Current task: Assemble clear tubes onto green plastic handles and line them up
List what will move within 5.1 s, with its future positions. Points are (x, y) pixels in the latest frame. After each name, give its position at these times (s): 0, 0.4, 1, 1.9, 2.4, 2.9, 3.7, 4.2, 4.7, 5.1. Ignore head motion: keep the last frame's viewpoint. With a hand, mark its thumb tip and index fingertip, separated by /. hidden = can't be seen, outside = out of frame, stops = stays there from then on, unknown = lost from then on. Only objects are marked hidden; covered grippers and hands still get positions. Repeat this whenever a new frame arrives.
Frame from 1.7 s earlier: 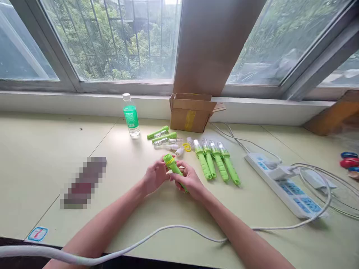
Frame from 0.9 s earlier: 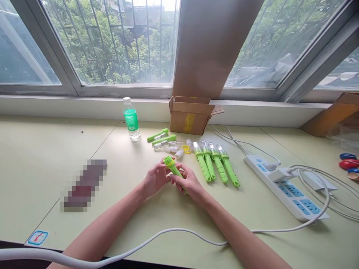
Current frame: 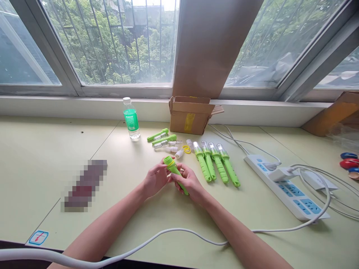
left hand: (167, 165)/(174, 159) (167, 166)/(174, 159) (169, 166)/(175, 160) (169, 164)/(175, 162) (168, 164)/(173, 164) (170, 165)/(174, 164) (172, 167)/(176, 165) (173, 167)/(177, 166) (173, 165)/(179, 163) (172, 165)/(173, 163)
right hand: (172, 174)/(171, 171) (175, 172)/(170, 171) (178, 169)/(169, 170) (175, 172)/(174, 171) (179, 168)/(175, 178) (180, 166)/(175, 172) (179, 167)/(174, 175) (179, 167)/(174, 175) (179, 167)/(173, 172) (180, 166)/(174, 170)

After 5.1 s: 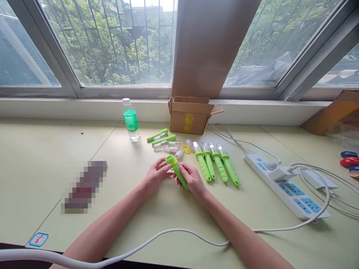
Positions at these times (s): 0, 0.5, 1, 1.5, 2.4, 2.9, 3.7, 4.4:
green plastic handle: (178, 172) (177, 170) (177, 169) (182, 166) stops
left hand: (171, 166)/(173, 163) (172, 167)/(174, 165) (172, 168)/(174, 164) (166, 162)/(169, 158) (166, 161)/(168, 160) (169, 164)/(168, 164) (174, 170)/(174, 170) (174, 171)/(173, 171)
right hand: (180, 167)/(174, 170) (179, 168)/(174, 169) (180, 168)/(174, 167) (184, 164)/(179, 163) stops

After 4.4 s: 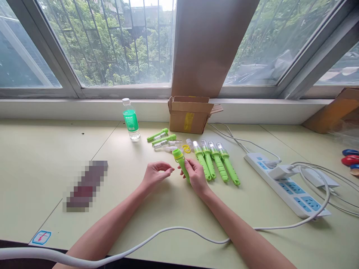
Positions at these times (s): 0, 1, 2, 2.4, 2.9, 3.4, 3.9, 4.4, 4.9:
green plastic handle: (183, 165) (186, 169) (188, 168) (187, 167) (187, 161) (187, 159) (184, 161) (182, 164) (178, 168)
small white insert: (170, 149) (170, 149) (173, 155) (164, 153) (180, 198) (178, 187) (168, 155) (167, 152) (163, 159)
left hand: (174, 170)/(173, 170) (168, 164)/(169, 167) (169, 159)/(171, 156) (162, 157)/(165, 151) (177, 170)/(179, 158) (178, 188)/(174, 188) (168, 153)/(165, 155) (171, 146)/(167, 151) (170, 156)/(167, 158)
right hand: (186, 161)/(180, 162) (180, 166)/(181, 169) (182, 164)/(183, 167) (182, 164)/(182, 166) (181, 161)/(182, 164) (182, 160)/(184, 164) (178, 164)/(180, 167) (176, 167)/(175, 161) (176, 172)/(173, 163)

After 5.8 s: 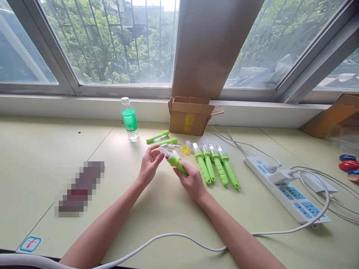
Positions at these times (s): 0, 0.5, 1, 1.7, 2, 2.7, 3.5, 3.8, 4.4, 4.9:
small white insert: (165, 152) (166, 152) (166, 150) (160, 162) stops
clear plastic tube: (157, 148) (156, 148) (154, 148) (157, 161) stops
left hand: (166, 156)/(163, 147) (163, 161)/(161, 149) (154, 151)/(153, 147) (164, 158)/(160, 161) (163, 156)/(159, 160) stops
right hand: (176, 170)/(175, 162) (176, 170)/(175, 161) (177, 169)/(176, 161) (176, 175)/(174, 165) (175, 173)/(178, 172) (176, 174)/(175, 169) (175, 175)/(175, 167) (176, 174)/(176, 170) stops

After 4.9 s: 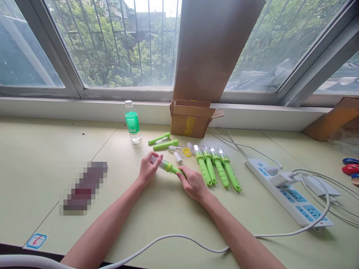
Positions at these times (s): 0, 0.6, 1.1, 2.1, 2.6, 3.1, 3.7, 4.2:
green plastic handle: (176, 170) (178, 169) (178, 168) (173, 177) (178, 170) stops
small white insert: (160, 163) (161, 159) (162, 158) (156, 165) (163, 157) (163, 157) (164, 156) (162, 158)
clear plastic tube: (159, 162) (159, 158) (160, 157) (153, 163) (161, 154) (161, 155) (162, 154) (160, 157)
left hand: (163, 157)/(160, 161) (160, 153)/(158, 153) (160, 155)/(160, 153) (151, 149)/(162, 155) (163, 155)/(164, 154) (164, 156)/(167, 154) (165, 156)/(168, 155) (162, 155)/(164, 156)
right hand: (179, 174)/(177, 172) (179, 173)/(179, 168) (178, 172)/(178, 169) (169, 182)/(172, 182) (174, 174)/(177, 173) (176, 173)/(176, 172) (177, 171)/(176, 179) (177, 174)/(177, 167)

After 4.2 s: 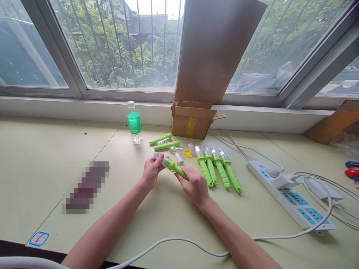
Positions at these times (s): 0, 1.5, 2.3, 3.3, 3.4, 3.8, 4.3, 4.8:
green plastic handle: (178, 170) (177, 177) (179, 172) (179, 171) (179, 173) (179, 179) (178, 172) (179, 182)
right hand: (178, 174)/(178, 168) (177, 173)/(173, 181) (178, 175)/(177, 167) (178, 175)/(177, 167) (177, 175)/(175, 173) (178, 171)/(173, 181) (176, 176)/(174, 176) (178, 173)/(173, 182)

